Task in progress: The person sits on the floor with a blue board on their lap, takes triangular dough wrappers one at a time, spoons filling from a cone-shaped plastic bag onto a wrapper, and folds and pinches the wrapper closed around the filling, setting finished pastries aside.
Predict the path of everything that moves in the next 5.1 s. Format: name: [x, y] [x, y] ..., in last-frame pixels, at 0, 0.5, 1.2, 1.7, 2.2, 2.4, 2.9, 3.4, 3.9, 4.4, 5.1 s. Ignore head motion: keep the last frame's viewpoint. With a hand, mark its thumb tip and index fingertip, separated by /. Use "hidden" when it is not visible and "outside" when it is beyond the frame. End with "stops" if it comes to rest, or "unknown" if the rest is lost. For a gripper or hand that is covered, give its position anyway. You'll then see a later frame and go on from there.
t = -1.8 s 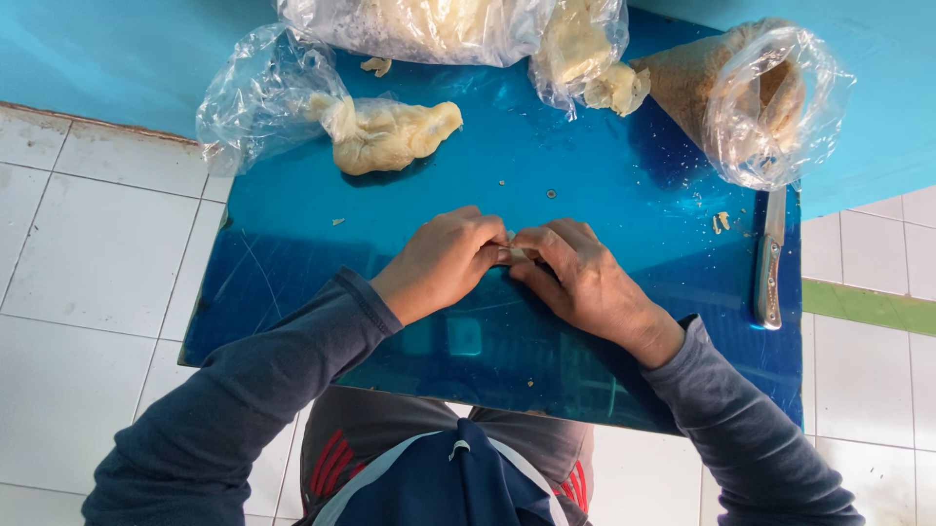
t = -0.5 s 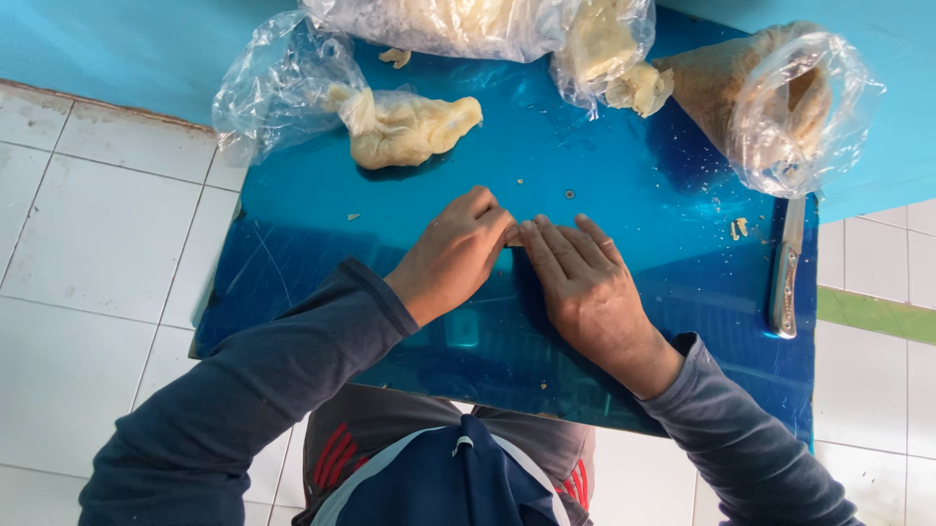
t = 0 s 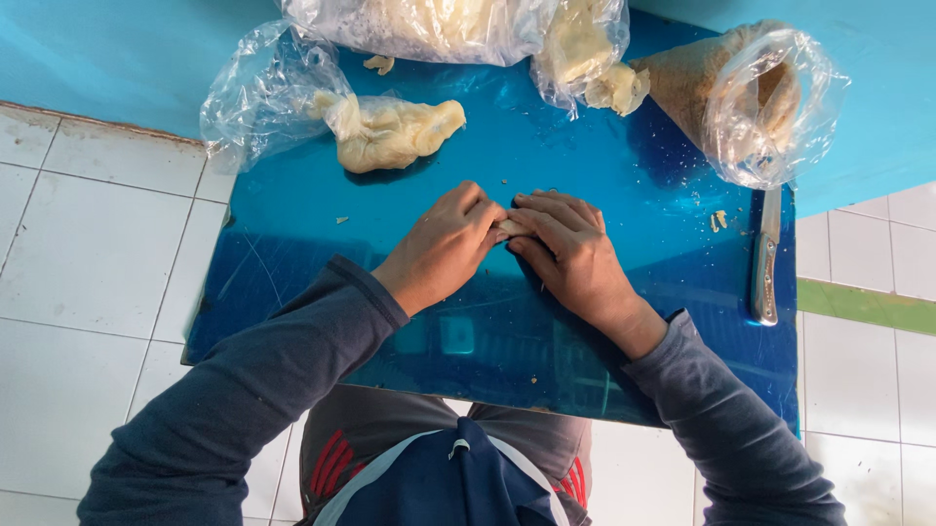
small rolled dough wrapper: [512, 228] [528, 236] [534, 242] [537, 246] [531, 254] [533, 264] [525, 263] stops
left hand: [505, 234]/[497, 220] [515, 248]/[520, 222] [520, 254]/[521, 237] [518, 257]/[520, 231] [526, 270]/[521, 250] [525, 275]/[527, 260] [516, 266]/[515, 254] [513, 267]/[517, 256] [510, 264]/[510, 253] stops
right hand: [514, 246]/[515, 210] [525, 247]/[530, 227] [529, 261]/[539, 234] [535, 264]/[557, 231] [543, 256]/[539, 246] [540, 257]/[541, 249] [530, 251]/[534, 245] [549, 197]/[511, 170] [501, 146]/[455, 112] [501, 144]/[456, 118] [457, 123]/[465, 110]

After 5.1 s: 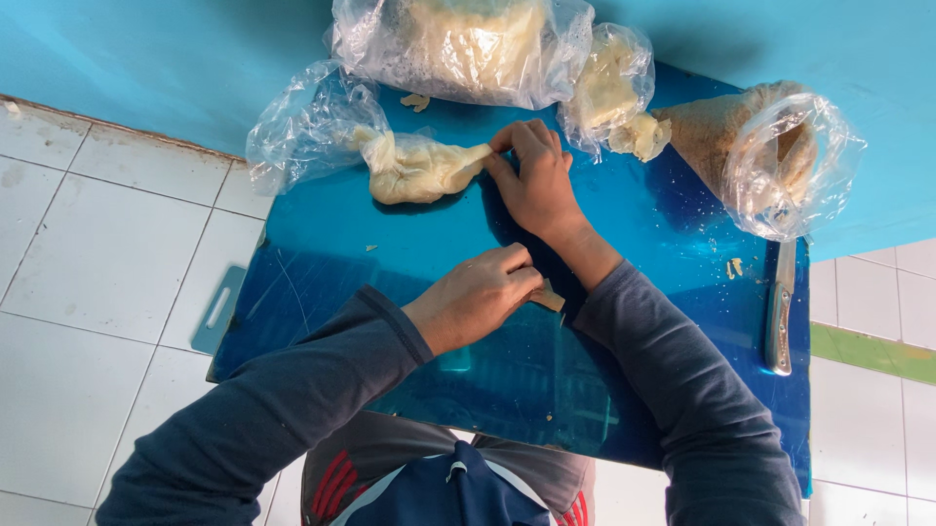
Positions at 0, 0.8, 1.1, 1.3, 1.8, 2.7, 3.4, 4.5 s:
small rolled dough wrapper: [544, 297] [543, 297] [544, 298] [544, 299] [542, 300] [546, 300] [549, 298] [549, 277]
left hand: [535, 300]/[534, 289] [533, 301]/[534, 288] [533, 300]/[533, 289] [530, 299]/[536, 287] [532, 302]/[532, 295] [535, 305]/[536, 294] [535, 304]/[538, 295] [543, 278]/[536, 264]
right hand: [488, 162]/[496, 150] [484, 178]/[492, 158] [486, 175]/[494, 161] [488, 178]/[502, 169] [550, 179]/[527, 192] [594, 306]/[551, 285] [557, 327]/[561, 302] [549, 301]/[559, 252]

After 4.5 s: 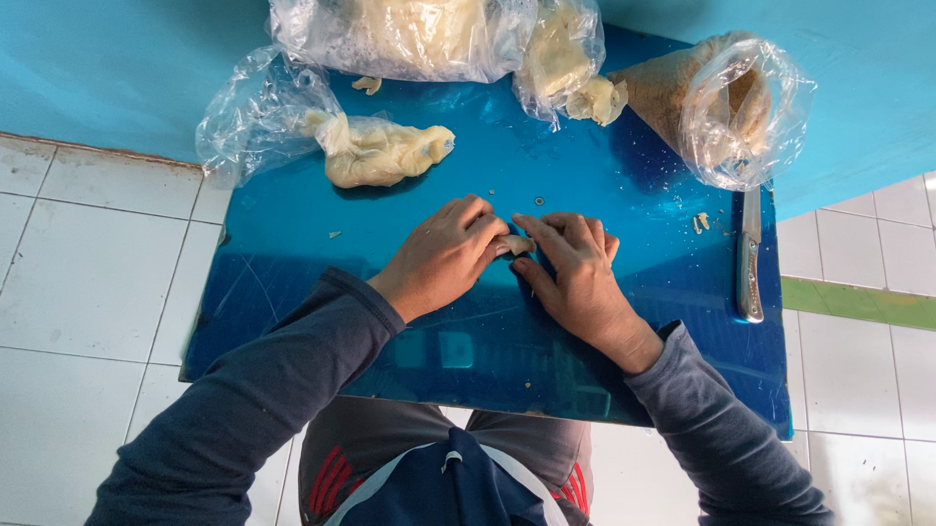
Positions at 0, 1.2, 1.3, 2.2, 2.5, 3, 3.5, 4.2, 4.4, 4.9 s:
small rolled dough wrapper: [512, 245] [523, 258] [521, 262] [525, 270] [526, 276] [520, 271] [524, 266] [525, 274] stops
left hand: [507, 248]/[498, 234] [515, 273]/[518, 248] [519, 279]/[518, 257] [515, 278]/[526, 262] [512, 267]/[516, 266] [512, 273]/[518, 263] [507, 247]/[516, 254] [513, 275]/[524, 264] stops
right hand: [515, 270]/[519, 219] [532, 278]/[539, 249] [536, 267]/[538, 256] [536, 287]/[537, 266] [530, 297]/[533, 278] [527, 284]/[533, 263] [563, 270]/[548, 244] [546, 268]/[538, 258] [554, 260]/[543, 253] [561, 257]/[547, 246]

